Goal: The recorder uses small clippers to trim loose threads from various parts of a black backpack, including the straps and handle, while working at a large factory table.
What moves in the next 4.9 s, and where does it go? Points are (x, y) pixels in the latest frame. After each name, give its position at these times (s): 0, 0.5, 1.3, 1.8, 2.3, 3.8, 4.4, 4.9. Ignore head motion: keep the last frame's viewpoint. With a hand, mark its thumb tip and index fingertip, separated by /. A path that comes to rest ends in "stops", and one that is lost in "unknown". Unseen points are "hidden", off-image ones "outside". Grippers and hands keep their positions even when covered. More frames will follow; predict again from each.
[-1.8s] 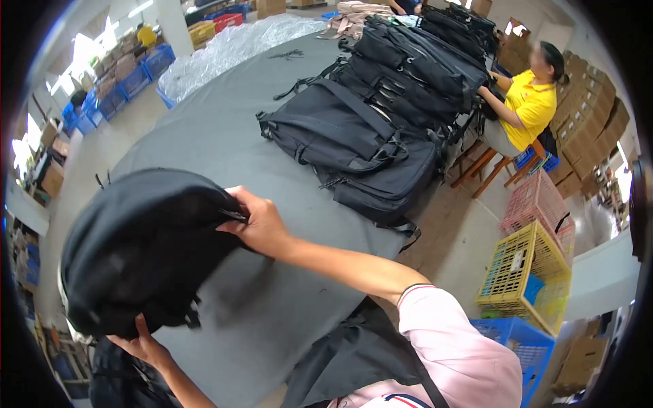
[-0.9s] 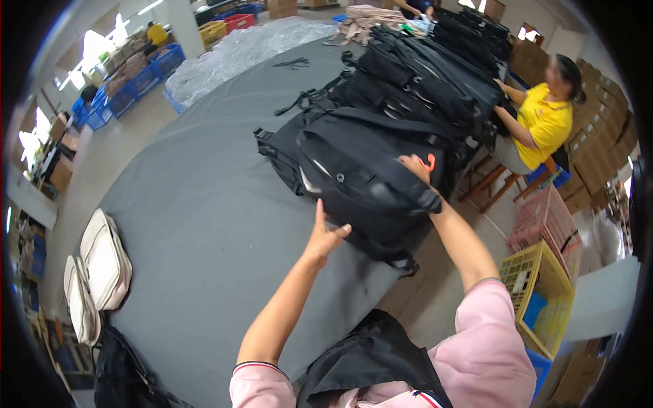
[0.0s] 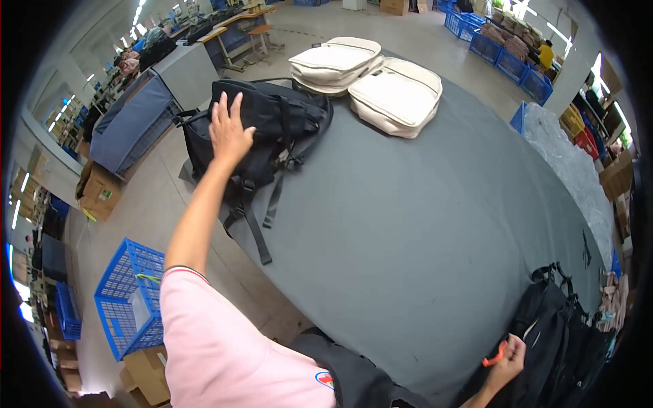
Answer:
black backpack: (255, 124) (248, 119) (437, 295) (416, 296) (435, 288) stops
small thread clippers with orange cord: (508, 349) (404, 315) (495, 312) (441, 328) (486, 267) (471, 266) (476, 265) (479, 262)
left hand: (250, 129)/(240, 94) (255, 117)/(256, 112) (425, 326)/(432, 319) (455, 252)/(465, 252) (466, 253)/(468, 255) (472, 248)/(469, 254) stops
right hand: (513, 341)/(511, 337) (396, 312)/(394, 309) (498, 298)/(497, 299) (435, 324)/(440, 324) (480, 264)/(481, 264) (470, 271)/(471, 266) (465, 264)/(465, 263) (478, 268)/(483, 261)

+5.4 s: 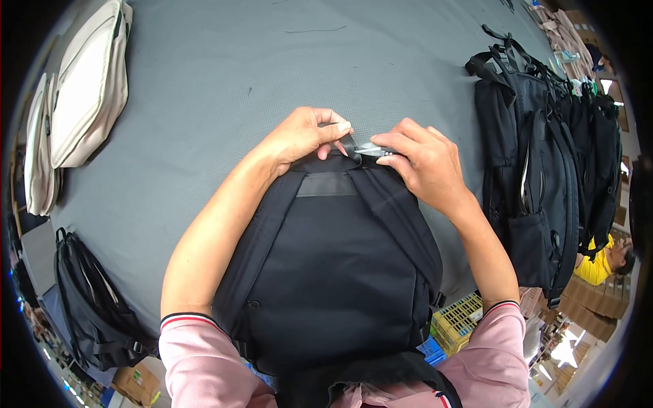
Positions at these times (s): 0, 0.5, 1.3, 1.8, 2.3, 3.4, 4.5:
small thread clippers with orange cord: (375, 151) (375, 113) (328, 113) (336, 115) (325, 134) (358, 142) (344, 143)
left hand: (352, 126)/(349, 136) (270, 130)/(275, 135) (303, 151)/(302, 147) (308, 152)/(313, 146) (308, 151)/(312, 142) (307, 156)/(306, 131) (308, 155)/(304, 124)
right hand: (388, 157)/(383, 144) (363, 124)/(365, 103) (324, 128)/(325, 122) (330, 134)/(333, 121) (340, 136)/(333, 126) (351, 146)/(345, 133) (351, 149)/(352, 139)

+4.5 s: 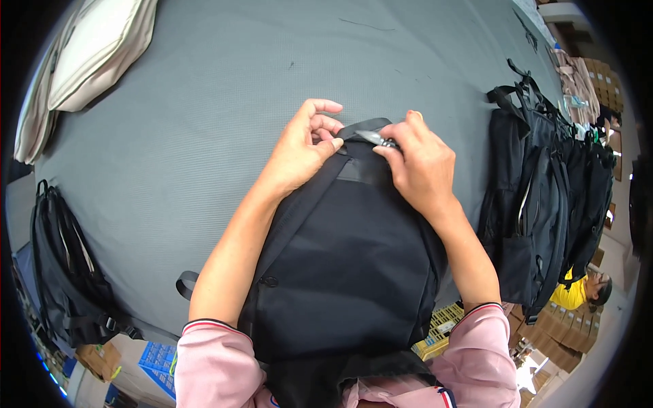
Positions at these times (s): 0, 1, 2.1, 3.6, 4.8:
black backpack: (347, 250) (340, 257) (325, 344) stops
small thread clippers with orange cord: (380, 140) (410, 282) (397, 343) (388, 351) (391, 348)
left hand: (339, 143)/(341, 112) (369, 204)/(394, 174) (360, 349)/(360, 318) (337, 328)/(370, 327) (338, 322)/(371, 321)
right hand: (384, 147)/(389, 137) (387, 288)/(398, 243) (371, 349)/(374, 340) (394, 353)/(401, 351) (393, 350)/(406, 345)

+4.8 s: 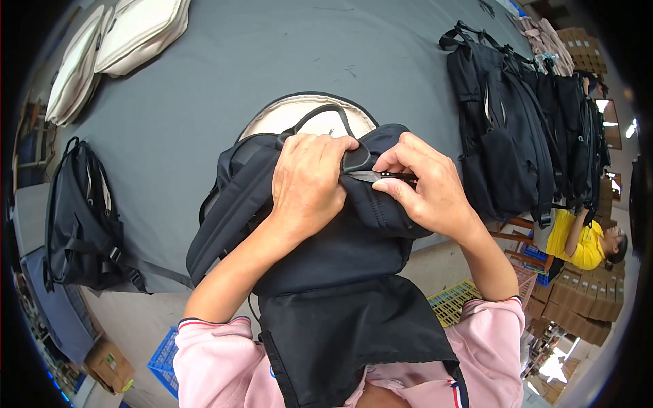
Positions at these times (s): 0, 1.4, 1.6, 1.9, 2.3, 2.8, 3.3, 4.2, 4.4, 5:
black backpack: (316, 216) (307, 200) (306, 196) (299, 188) (295, 185) (294, 185) (296, 183) (305, 184) (301, 185) (309, 180)
small thread clippers with orange cord: (377, 176) (285, 97) (285, 94) (288, 111) (290, 115) (291, 116) (293, 120) (352, 130) (324, 129) (415, 160)
left hand: (327, 172)/(351, 147) (282, 163)/(284, 155) (281, 157)/(283, 151) (279, 145)/(283, 140) (280, 146)/(282, 140) (282, 144)/(284, 138) (281, 142)/(284, 135) (277, 146)/(278, 142) (279, 144)/(280, 141) (270, 152)/(269, 142)
right hand: (381, 183)/(390, 169) (288, 99)/(291, 97) (290, 97)/(291, 94) (296, 121)/(293, 104) (299, 121)/(292, 107) (297, 125)/(296, 109) (302, 126)/(299, 113) (353, 121)/(344, 116) (328, 129)/(303, 113) (407, 164)/(408, 155)

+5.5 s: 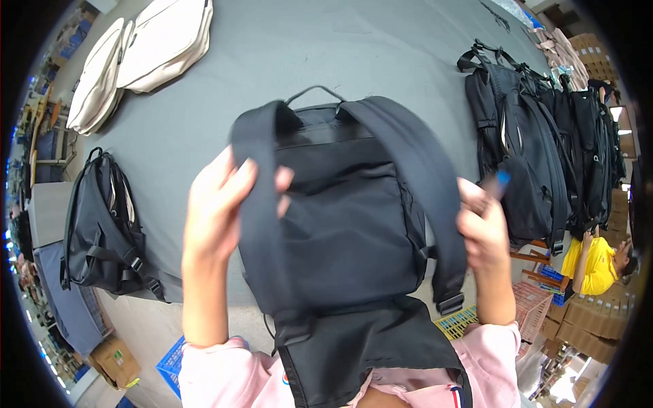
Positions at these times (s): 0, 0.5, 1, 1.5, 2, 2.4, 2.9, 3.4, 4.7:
black backpack: (337, 209) (327, 213) (319, 244) (335, 240) (332, 229) (337, 227) (334, 228) (334, 235) (315, 258)
small thread clippers with orange cord: (488, 196) (384, 213) (324, 210) (383, 260) (405, 299) (378, 266) (369, 266) (370, 268) (327, 220)
left hand: (249, 161)/(265, 150) (293, 212)/(307, 222) (341, 302)/(307, 278) (354, 293)/(331, 275) (349, 282)/(336, 263) (354, 289)/(346, 264) (355, 292)/(345, 266) (351, 295)/(342, 270) (331, 300)/(323, 287)
right hand: (450, 211)/(452, 213) (365, 211)/(365, 198) (307, 228)/(304, 207) (364, 269)/(357, 259) (379, 309)/(382, 311) (374, 270)/(379, 261) (368, 271)/(374, 259) (365, 272)/(371, 260) (308, 235)/(313, 238)

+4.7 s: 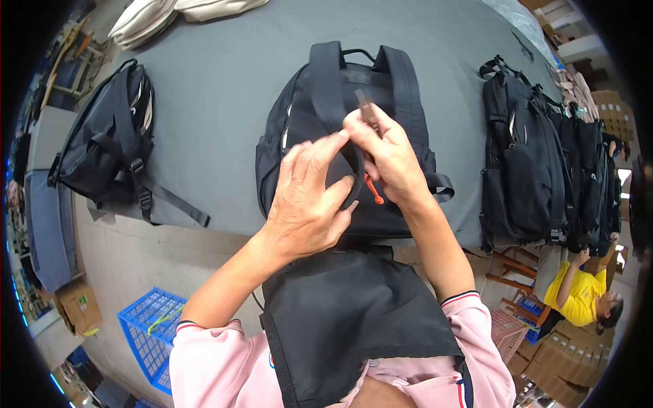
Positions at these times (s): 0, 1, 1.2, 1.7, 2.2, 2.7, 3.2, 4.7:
black backpack: (347, 148) (352, 142) (353, 141) (351, 150) (339, 152) (325, 158) (334, 150) (345, 147)
small thread clippers with orange cord: (367, 112) (378, 178) (379, 181) (364, 213) (332, 191) (357, 100) (356, 185) (355, 209)
left hand: (347, 205)/(346, 181) (350, 203)/(354, 177) (350, 204)/(357, 180) (356, 117)/(356, 98) (247, 197)/(251, 200) (330, 229)/(317, 214) (332, 212)/(338, 195) (341, 216)/(349, 216)
right hand: (349, 118)/(348, 131) (378, 185)/(384, 171) (381, 187)/(388, 174) (356, 212)/(348, 193) (319, 197)/(317, 185) (330, 113)/(333, 105) (357, 192)/(355, 176) (359, 210)/(358, 196)

